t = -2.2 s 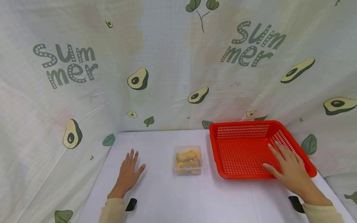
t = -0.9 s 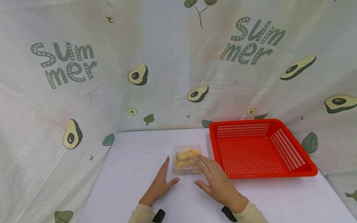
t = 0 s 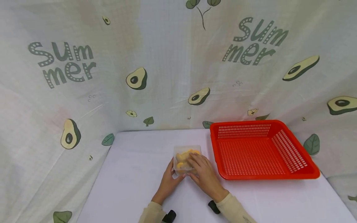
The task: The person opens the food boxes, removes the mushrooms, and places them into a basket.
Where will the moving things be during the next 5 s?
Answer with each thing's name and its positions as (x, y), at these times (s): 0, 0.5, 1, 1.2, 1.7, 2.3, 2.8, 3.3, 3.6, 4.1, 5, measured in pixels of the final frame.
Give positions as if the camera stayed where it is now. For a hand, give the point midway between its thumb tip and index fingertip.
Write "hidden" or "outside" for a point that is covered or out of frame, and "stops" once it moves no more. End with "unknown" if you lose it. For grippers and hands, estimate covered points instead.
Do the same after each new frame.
right hand: (188, 170) (186, 168) (186, 168) (185, 168) (185, 169) (186, 169) (186, 169) (186, 167) (186, 165) (192, 152) (196, 143)

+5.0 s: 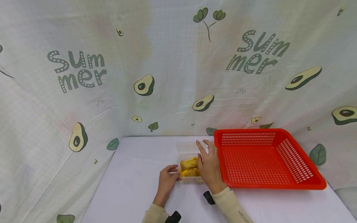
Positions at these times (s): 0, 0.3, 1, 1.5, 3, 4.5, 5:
large tan mushroom: (192, 173) (192, 173) (192, 173) (192, 173) (192, 172) (212, 160) (234, 153)
right hand: (199, 149) (198, 149) (197, 146) (199, 150) (191, 175) (211, 163) (236, 151)

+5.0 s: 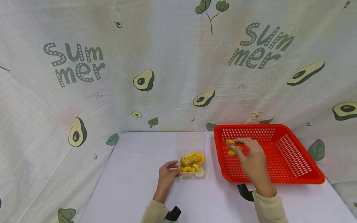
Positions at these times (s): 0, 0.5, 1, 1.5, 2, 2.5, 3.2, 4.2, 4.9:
large tan mushroom: (233, 148) (238, 151) (233, 165) stops
large tan mushroom: (190, 160) (190, 160) (190, 160) (190, 160) (189, 160) (189, 160) (190, 157) (235, 150) (268, 171)
right hand: (236, 147) (243, 146) (227, 151) (199, 162) (195, 163) (195, 163) (196, 161) (242, 147) (254, 148)

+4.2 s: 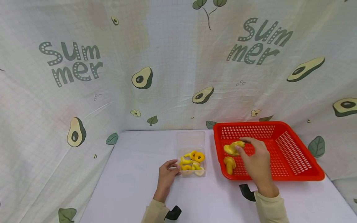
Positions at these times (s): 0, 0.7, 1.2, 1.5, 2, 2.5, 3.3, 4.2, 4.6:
large tan mushroom: (234, 148) (268, 168) stops
small yellow chanterelle mushroom: (188, 168) (188, 168) (188, 168) (188, 168) (188, 168) (188, 168) (187, 165) (190, 155) (204, 149)
right hand: (241, 145) (253, 146) (220, 156) (202, 164) (193, 166) (190, 165) (187, 168) (194, 162) (210, 158)

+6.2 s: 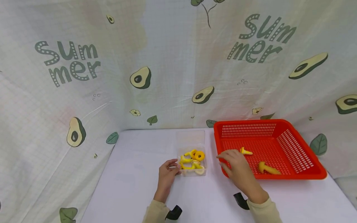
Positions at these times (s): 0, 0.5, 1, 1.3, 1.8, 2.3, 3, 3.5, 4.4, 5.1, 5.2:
small yellow chanterelle mushroom: (198, 168) (198, 168) (198, 168) (198, 168) (197, 167) (196, 166) (195, 165) (195, 164) (198, 157) (236, 156) (231, 160)
right hand: (221, 163) (202, 165) (196, 165) (195, 166) (195, 166) (194, 167) (195, 164) (195, 160) (204, 152) (244, 144) (241, 145)

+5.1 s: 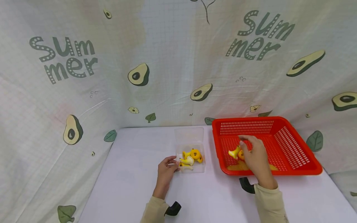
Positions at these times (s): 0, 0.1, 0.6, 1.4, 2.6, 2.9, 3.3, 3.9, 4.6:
small yellow chanterelle mushroom: (188, 160) (188, 160) (188, 160) (185, 160) (196, 154) (211, 149) (233, 146) (240, 149) (240, 149)
right hand: (242, 141) (239, 143) (205, 158) (183, 164) (190, 156) (208, 152) (233, 147) (244, 143) (201, 158)

